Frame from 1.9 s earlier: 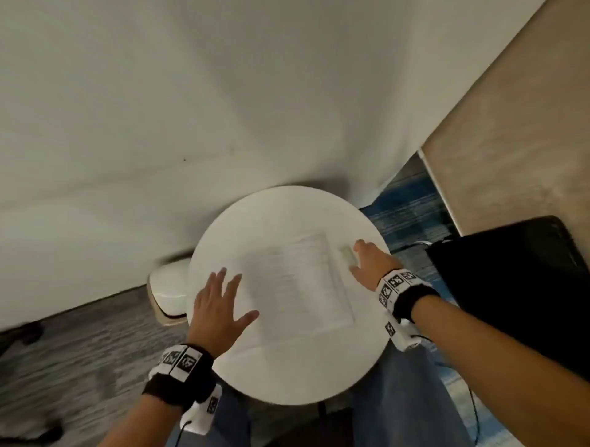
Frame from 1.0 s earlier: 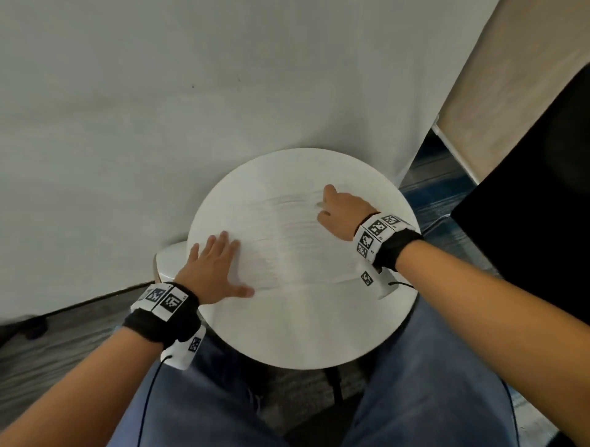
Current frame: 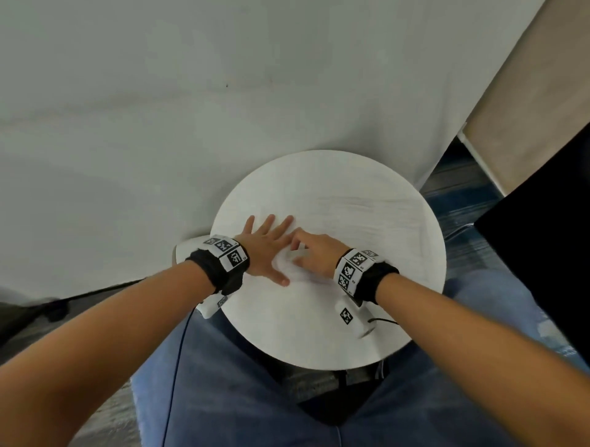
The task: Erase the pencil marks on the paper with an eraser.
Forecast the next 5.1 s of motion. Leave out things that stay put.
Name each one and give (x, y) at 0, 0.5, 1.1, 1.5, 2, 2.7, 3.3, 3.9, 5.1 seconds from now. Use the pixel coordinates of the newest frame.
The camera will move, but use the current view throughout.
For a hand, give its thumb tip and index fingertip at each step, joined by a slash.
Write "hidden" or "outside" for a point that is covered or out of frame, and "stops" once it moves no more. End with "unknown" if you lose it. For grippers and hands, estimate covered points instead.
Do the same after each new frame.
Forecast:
small white eraser: (297, 254) (287, 269) (287, 268) (294, 253) (290, 272) (297, 262) (300, 252) (300, 256) (303, 258)
right hand: (292, 259)/(294, 249) (289, 274)/(287, 264) (290, 270)/(287, 257) (291, 254)/(291, 243) (292, 275)/(286, 259) (296, 265)/(294, 252) (297, 251)/(293, 231) (298, 256)/(295, 242) (300, 257)/(298, 243)

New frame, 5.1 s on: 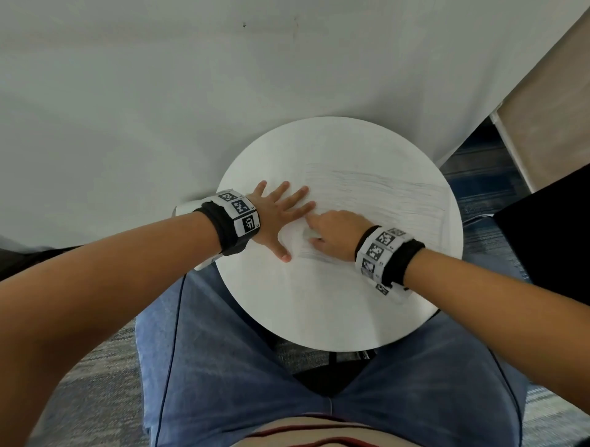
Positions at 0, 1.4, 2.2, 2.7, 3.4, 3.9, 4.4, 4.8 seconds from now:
small white eraser: (313, 235) (303, 255) (320, 227) (306, 256) (311, 255) (321, 234) (315, 257) (320, 238)
right hand: (310, 234)/(309, 219) (301, 257)/(301, 244) (316, 226)/(316, 210) (305, 258)/(305, 244) (308, 254)/(308, 242) (322, 233)/(320, 219) (311, 256)/(314, 248) (316, 238)/(317, 227)

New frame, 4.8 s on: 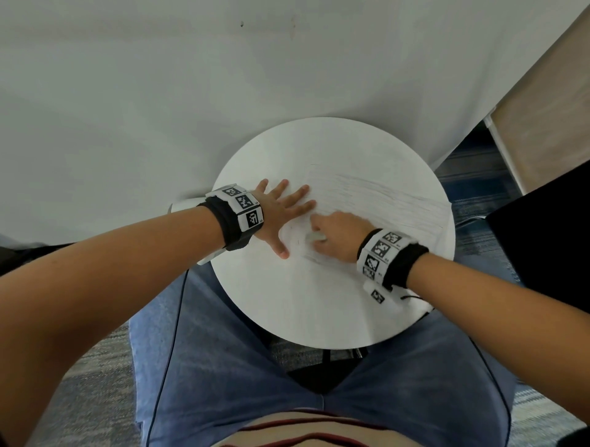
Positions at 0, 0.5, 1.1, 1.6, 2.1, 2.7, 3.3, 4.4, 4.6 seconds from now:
small white eraser: (316, 237) (310, 256) (317, 239) (312, 249) (322, 236) (323, 235) (313, 244) (320, 249) (325, 236)
right hand: (311, 237)/(313, 227) (309, 258)/(309, 244) (315, 240)/(317, 229) (309, 250)/(312, 242) (318, 238)/(322, 226) (319, 235)/(325, 229) (310, 242)/(312, 231) (316, 250)/(321, 243) (318, 236)/(326, 233)

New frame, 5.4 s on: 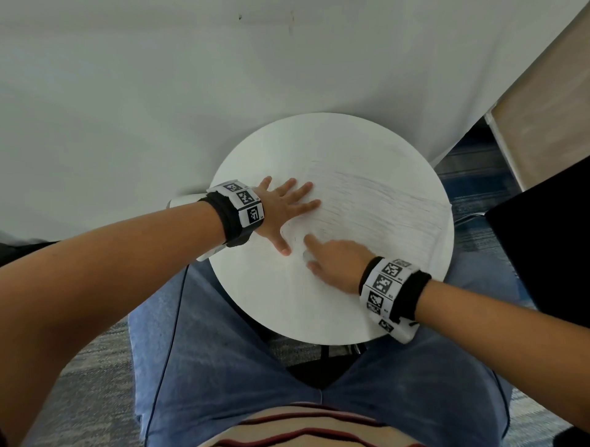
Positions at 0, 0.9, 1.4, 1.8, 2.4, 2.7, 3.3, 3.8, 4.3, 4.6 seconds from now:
small white eraser: (309, 257) (315, 233) (314, 245) (322, 235) (330, 226) (322, 235) (319, 239) (314, 246) (329, 235) (323, 239)
right hand: (310, 259)/(311, 245) (313, 236)/(315, 220) (310, 244)/(314, 235) (320, 229)/(325, 226) (324, 225)/(334, 224) (316, 237)/(325, 234) (318, 246)/(316, 239) (309, 249)/(313, 248) (322, 241)/(328, 242) (317, 247)/(322, 247)

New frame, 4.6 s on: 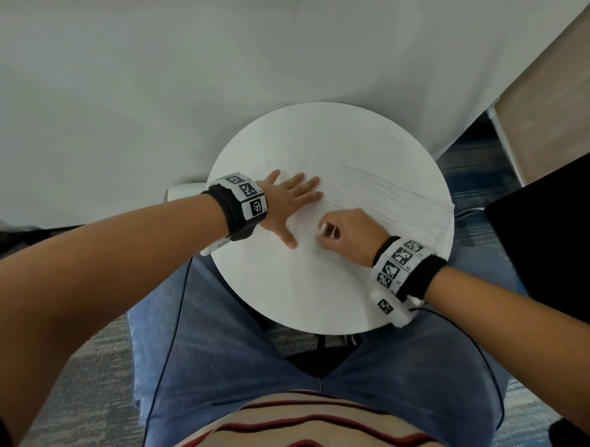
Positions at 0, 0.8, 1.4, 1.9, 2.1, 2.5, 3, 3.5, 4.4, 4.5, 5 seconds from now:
small white eraser: (323, 229) (302, 245) (306, 243) (313, 235) (311, 234) (304, 249) (317, 226) (311, 238) stops
right hand: (316, 237)/(321, 238) (300, 250)/(300, 246) (306, 246)/(306, 242) (308, 237)/(312, 228) (307, 232)/(312, 225) (301, 246)/(304, 238) (314, 222)/(317, 214) (306, 236)/(311, 230) (309, 235)/(314, 227) (307, 238)/(314, 231) (311, 233)/(314, 222)

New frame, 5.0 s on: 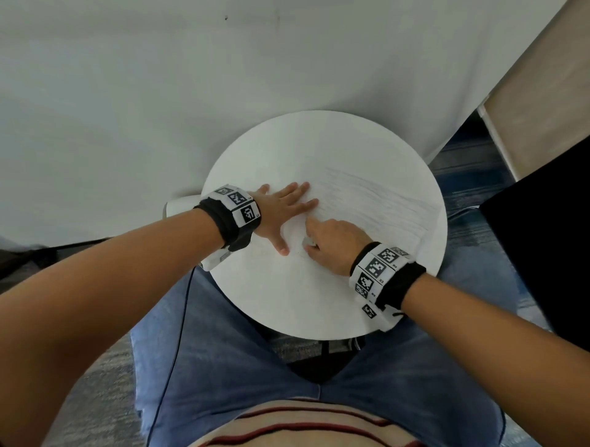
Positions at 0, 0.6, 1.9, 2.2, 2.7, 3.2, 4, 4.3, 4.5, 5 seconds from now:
small white eraser: (309, 242) (308, 240) (315, 233) (317, 233) (304, 254) (308, 245) (319, 237) (316, 237) (304, 249) (315, 221)
right hand: (305, 240)/(308, 228) (306, 244)/(309, 228) (312, 234)/(316, 222) (316, 233)/(318, 218) (303, 253)/(306, 240) (306, 248)/(308, 233) (316, 237)/(322, 227) (314, 239)/(319, 230) (304, 251)/(306, 240) (314, 222)/(317, 207)

